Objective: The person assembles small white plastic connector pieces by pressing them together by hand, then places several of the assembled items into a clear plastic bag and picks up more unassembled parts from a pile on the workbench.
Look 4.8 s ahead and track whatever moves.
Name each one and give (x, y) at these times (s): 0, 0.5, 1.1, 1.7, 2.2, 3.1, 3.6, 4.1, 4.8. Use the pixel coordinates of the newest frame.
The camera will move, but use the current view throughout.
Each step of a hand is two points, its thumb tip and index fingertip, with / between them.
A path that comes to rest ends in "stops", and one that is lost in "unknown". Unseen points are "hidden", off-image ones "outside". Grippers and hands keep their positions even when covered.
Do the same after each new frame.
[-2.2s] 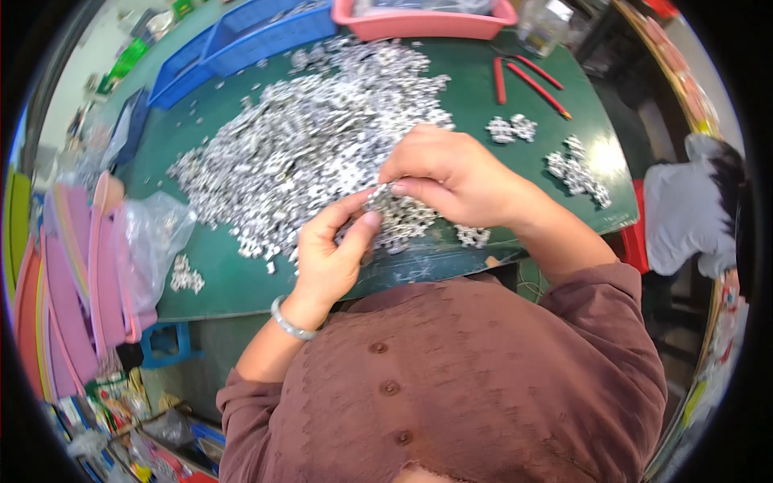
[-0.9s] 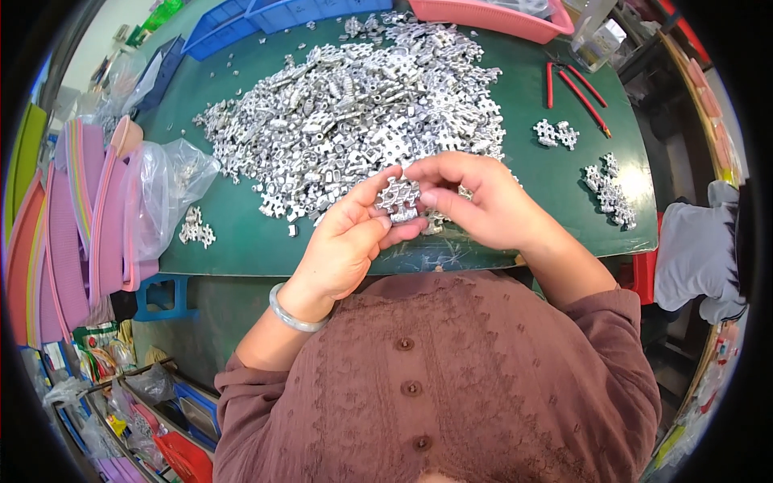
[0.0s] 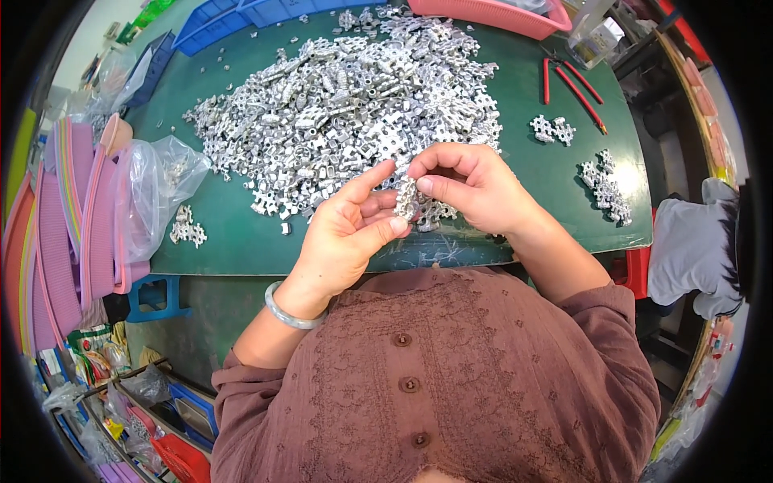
silver-white toothed connector piece: (407, 198) (403, 196) (401, 196) (395, 197) (395, 195) (390, 198) (396, 197) (410, 203) (611, 191)
left hand: (399, 218)/(391, 165) (399, 221)/(390, 166) (392, 219)/(384, 165) (389, 222)/(382, 167) (386, 216)/(382, 172) (387, 224)/(373, 181) (397, 229)/(382, 184) (403, 229)/(398, 190) (371, 201)/(378, 185)
right hand: (423, 184)/(411, 178) (413, 183)/(403, 178) (414, 183)/(407, 173) (413, 186)/(410, 178) (412, 185)/(409, 178) (408, 193)/(397, 178) (409, 184)/(397, 180) (421, 188)/(415, 189) (613, 180)/(619, 178)

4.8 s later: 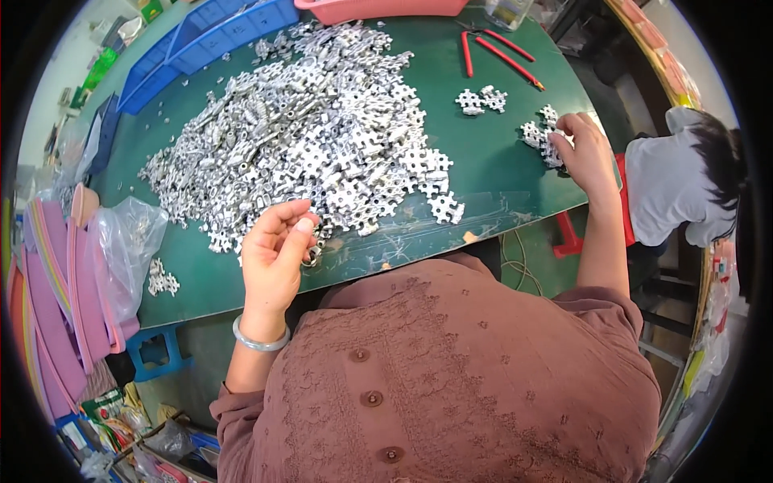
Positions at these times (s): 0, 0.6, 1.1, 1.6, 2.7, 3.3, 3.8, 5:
silver-white toothed connector piece: hidden (386, 195) (355, 202) (346, 201) (337, 209) (531, 158) (540, 158) hidden
left hand: (304, 221)/(308, 204) (330, 223)/(330, 206) (342, 221)/(339, 208) (326, 211)/(337, 206) (326, 214)/(349, 219) (329, 219)/(345, 217) (333, 218)/(346, 211) (348, 206)/(357, 193)
right hand: (557, 133)/(563, 129) (391, 201)/(385, 186) (365, 202)/(353, 183) (356, 178)/(349, 173) (341, 184)/(341, 185) (530, 143)/(530, 143) (431, 168)/(432, 142) (387, 215)/(390, 186)

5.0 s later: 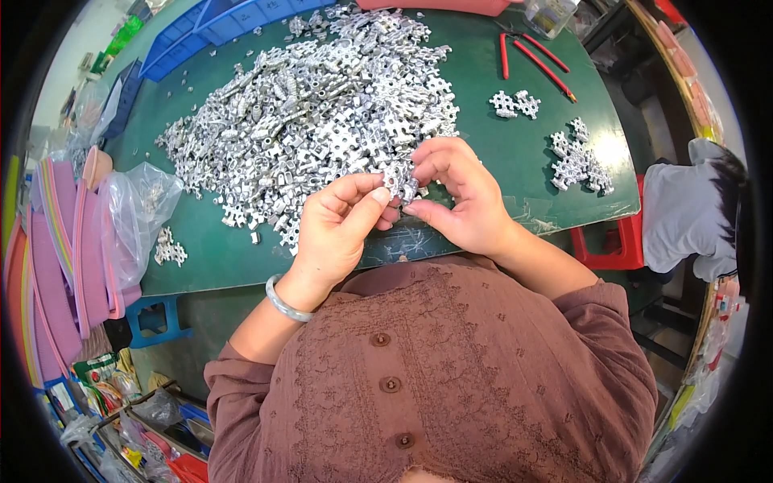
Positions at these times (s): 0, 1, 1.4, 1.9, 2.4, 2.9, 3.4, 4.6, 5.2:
silver-white toothed connector piece: (400, 181) (390, 179) (377, 183) (370, 184) (353, 194) (362, 223) (353, 212) (364, 229) (374, 229)
silver-white toothed connector piece: hidden hidden hidden hidden hidden (438, 171) (393, 180) (394, 187) (387, 193)
left hand: (377, 191)/(387, 179) (366, 184)/(373, 174) (358, 178)/(382, 155) (353, 182)/(377, 151) (328, 174)/(363, 168) (367, 194)/(378, 182) (394, 201)/(391, 195) (360, 192)/(386, 186) (363, 193)/(387, 190)
right hand: (415, 205)/(423, 177) (412, 194)/(409, 184) (399, 205)/(404, 191) (452, 159)/(453, 151) (458, 160)/(456, 150) (445, 159)/(444, 159) (417, 175)/(408, 169) (406, 165)/(401, 164) (402, 177)/(390, 169)

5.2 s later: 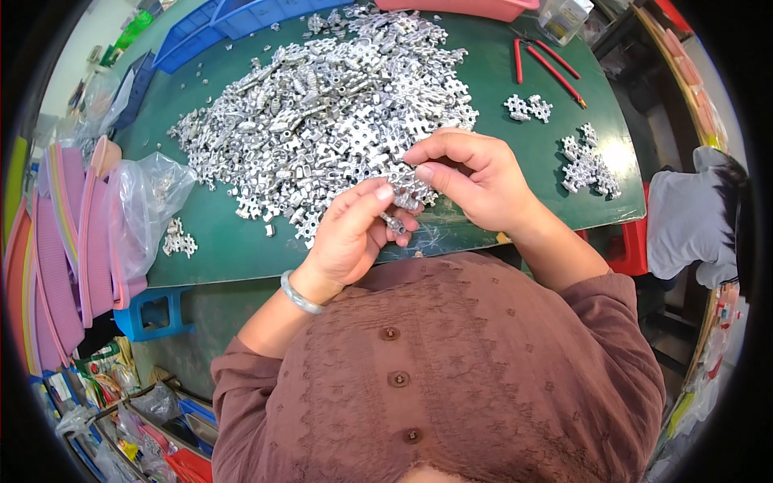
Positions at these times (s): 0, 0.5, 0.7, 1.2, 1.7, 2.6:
silver-white toothed connector piece: (393, 223) (384, 220) (385, 220) (383, 220) (395, 222) (144, 202)
left hand: (383, 187)/(406, 185) (375, 191)/(388, 185) (374, 192)/(387, 186) (376, 195)/(383, 185) (388, 198)/(400, 186) (146, 203)/(137, 188)
right hand: (423, 172)/(412, 163) (417, 179)/(406, 163) (418, 178)/(407, 162) (420, 170)/(411, 159) (438, 176)/(436, 169) (575, 136)/(575, 129)

